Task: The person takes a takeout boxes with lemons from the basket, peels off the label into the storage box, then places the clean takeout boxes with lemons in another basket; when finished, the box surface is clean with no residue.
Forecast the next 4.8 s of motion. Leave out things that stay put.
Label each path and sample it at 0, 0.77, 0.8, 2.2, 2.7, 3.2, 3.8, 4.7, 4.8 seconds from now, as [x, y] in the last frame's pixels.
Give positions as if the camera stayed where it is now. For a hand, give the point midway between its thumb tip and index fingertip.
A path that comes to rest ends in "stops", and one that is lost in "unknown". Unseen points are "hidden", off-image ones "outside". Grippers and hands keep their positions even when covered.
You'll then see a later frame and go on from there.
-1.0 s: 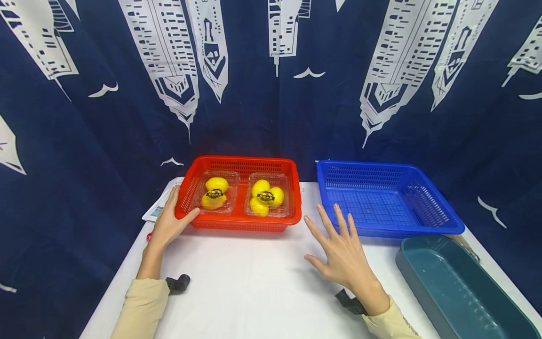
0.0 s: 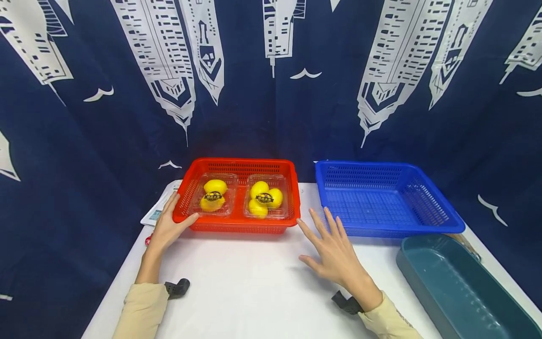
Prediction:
black and gold label sticker: [264, 198] [264, 198] [264, 198] [264, 198] [264, 198] [264, 198] [264, 198] [249, 199] [248, 199]
right hand: [304, 238] [287, 206] [286, 205] [275, 188] [272, 192] stops

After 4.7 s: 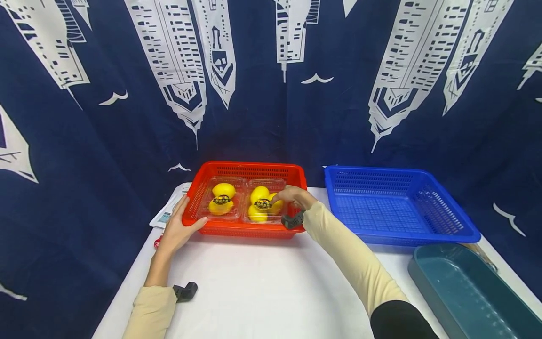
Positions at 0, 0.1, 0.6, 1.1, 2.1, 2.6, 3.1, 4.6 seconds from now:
clear plastic box with three lemons: [267, 202] [266, 201] [270, 201] [269, 201] [279, 194] [289, 202] [305, 225] [322, 281]
black and gold label sticker: [263, 204] [262, 204] [266, 206] [264, 205] [277, 193] [289, 203] [305, 227] [321, 286]
right hand: [279, 199] [280, 199] [282, 197] [281, 201] [303, 193] [308, 204] [327, 224] [346, 279]

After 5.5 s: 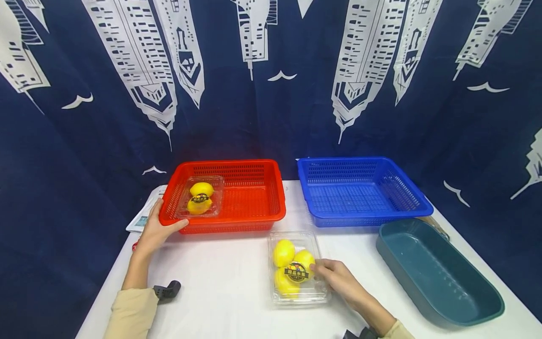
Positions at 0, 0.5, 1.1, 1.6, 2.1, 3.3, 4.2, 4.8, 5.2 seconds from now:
left hand: [178, 207] [197, 204] [268, 243] [276, 249] [278, 254] stops
right hand: [317, 265] [318, 265] [318, 265] [318, 265] [318, 264] [303, 267] stops

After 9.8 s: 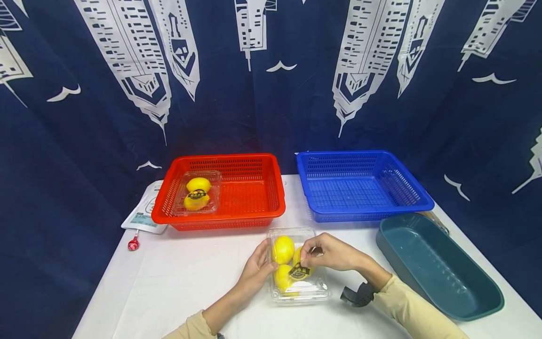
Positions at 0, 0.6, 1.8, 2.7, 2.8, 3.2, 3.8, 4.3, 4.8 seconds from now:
black and gold label sticker: [299, 271] [301, 270] [302, 269] [304, 268] [304, 268] [306, 255] [312, 254] [354, 249] [405, 238]
right hand: [309, 265] [311, 265] [313, 262] [313, 261] [313, 260] [314, 253] [323, 253] [364, 247] [412, 238]

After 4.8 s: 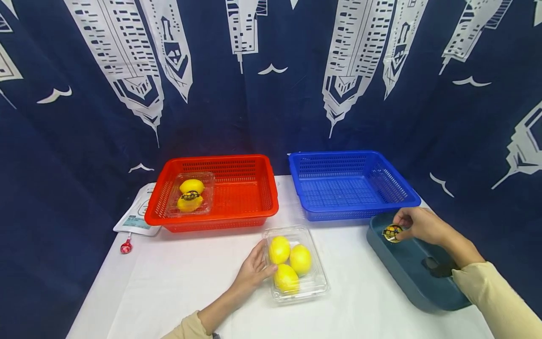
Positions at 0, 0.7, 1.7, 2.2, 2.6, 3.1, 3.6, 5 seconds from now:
right hand: [400, 233] [400, 238] [399, 239] [399, 237] [398, 229] [356, 236] [319, 248] [316, 255]

